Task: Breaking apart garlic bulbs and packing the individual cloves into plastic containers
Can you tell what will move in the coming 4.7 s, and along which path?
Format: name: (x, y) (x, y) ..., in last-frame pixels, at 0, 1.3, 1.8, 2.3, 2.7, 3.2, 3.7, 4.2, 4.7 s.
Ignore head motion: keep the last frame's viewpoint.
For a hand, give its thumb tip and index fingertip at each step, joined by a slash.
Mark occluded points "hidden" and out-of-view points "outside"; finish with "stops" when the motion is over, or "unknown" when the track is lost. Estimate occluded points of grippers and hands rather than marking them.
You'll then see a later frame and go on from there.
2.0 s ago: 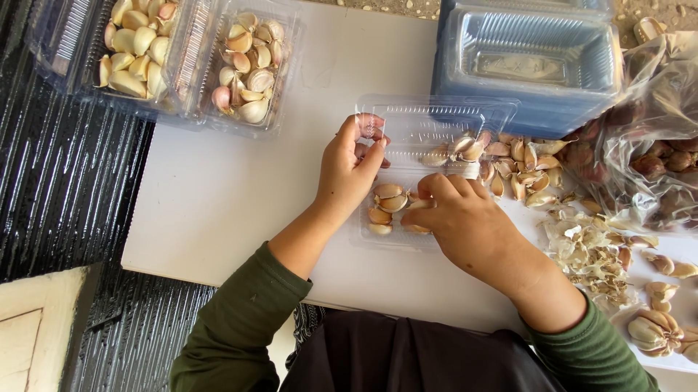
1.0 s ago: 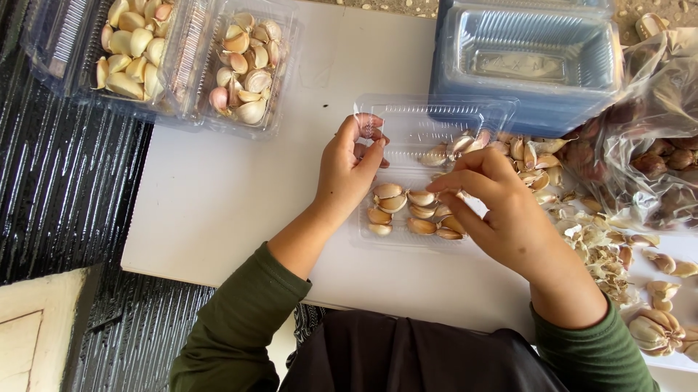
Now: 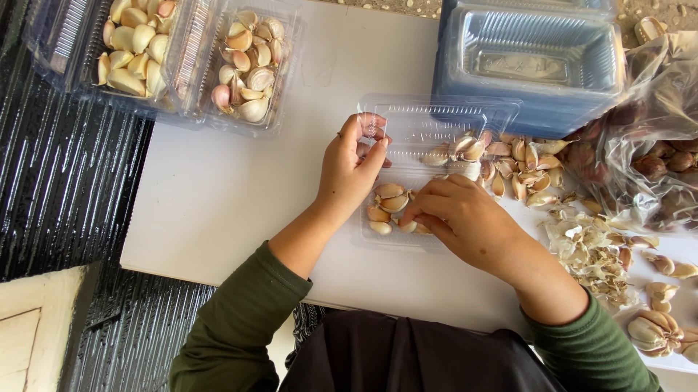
right hand: (410, 217)/(408, 216) (404, 232)/(407, 230) (398, 219)/(392, 206) (403, 217)/(412, 208) (404, 219)/(407, 207) (398, 228)/(401, 216) (432, 208)/(427, 207) (418, 220)/(415, 222) (505, 185)/(499, 178)

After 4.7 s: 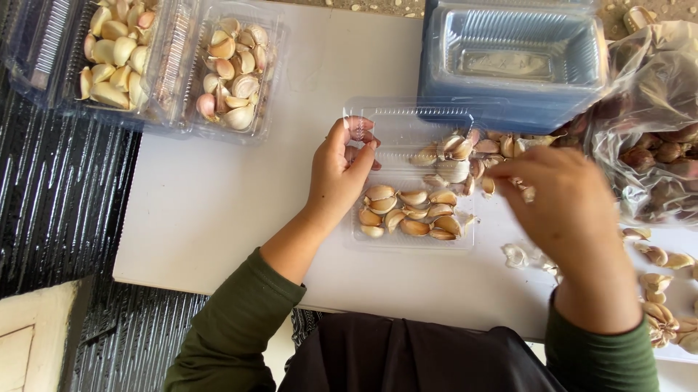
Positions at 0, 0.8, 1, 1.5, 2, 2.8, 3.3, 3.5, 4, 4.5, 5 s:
long tan garlic clove: hidden (472, 180) (393, 203) (365, 206) stops
small slim garlic clove: hidden hidden hidden hidden hidden (470, 178) (403, 196) (403, 202) stops
right hand: (495, 183)/(489, 177) (484, 186)/(485, 175) (412, 207)/(408, 193) (372, 196)/(374, 188) (411, 192)/(407, 180) (473, 183)/(473, 176) (411, 201)/(413, 192) (407, 198)/(408, 194) (520, 153)/(526, 145) (490, 181)/(500, 156) (496, 181)/(507, 161)

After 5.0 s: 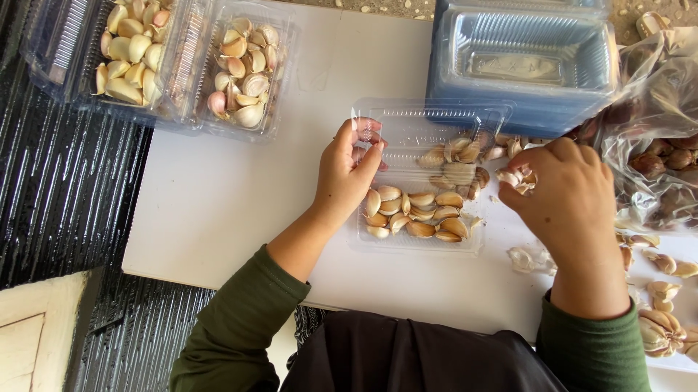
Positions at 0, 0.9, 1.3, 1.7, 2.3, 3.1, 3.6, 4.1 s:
pinkish garlic clove: (508, 177) (422, 194) stops
right hand: (502, 184)/(514, 164) (433, 195)/(429, 183) (435, 200)/(428, 188) (432, 195)/(426, 182) (410, 239)/(405, 224) (411, 234)/(412, 230) (411, 234)/(413, 232) (506, 179)/(506, 166)

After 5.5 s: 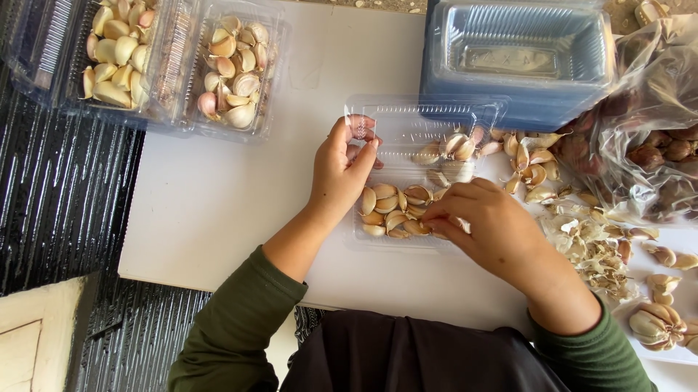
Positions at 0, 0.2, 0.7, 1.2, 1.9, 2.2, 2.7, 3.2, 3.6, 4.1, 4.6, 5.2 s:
small beige garlic clove: hidden hidden hidden (463, 190) (416, 211) stops
pale tan garlic clove: hidden hidden hidden hidden hidden hidden (549, 152) (393, 216) (372, 219) stops
pink-brown garlic clove: hidden hidden hidden hidden hidden hidden (486, 147) (486, 147) (486, 147) (486, 147) (494, 163) (408, 224)
right hand: (427, 222)/(426, 218) (490, 185)/(488, 177) (508, 188)/(524, 186) (475, 194)/(479, 188) (436, 209)/(430, 208) (526, 165)/(517, 155) (529, 152)/(538, 147) (404, 215)/(404, 203) (386, 223)/(389, 218) (517, 152)/(516, 144) (488, 168)/(503, 155) (410, 226)/(413, 210)

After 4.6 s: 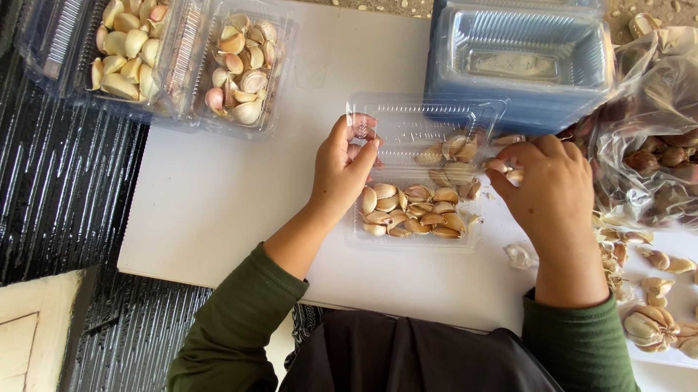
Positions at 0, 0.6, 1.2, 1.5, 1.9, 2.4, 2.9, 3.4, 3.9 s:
pink-brown garlic clove: (496, 166) (413, 222) (401, 228) stops
small brown garlic clove: hidden hidden hidden (475, 190) (475, 190) (475, 190) (476, 193) (503, 172) (440, 200)
left hand: (373, 143)/(375, 129) (373, 139)/(374, 125) (373, 139)/(374, 124) (369, 135)/(367, 118) (367, 135)/(369, 122) stops
right hand: (490, 171)/(504, 158) (414, 225)/(418, 209) (412, 228)/(411, 223) (514, 159)/(517, 150) (512, 155)/(516, 139) (490, 188)/(492, 179) (488, 201)/(483, 192) (498, 182)/(508, 178) (450, 203)/(446, 193)

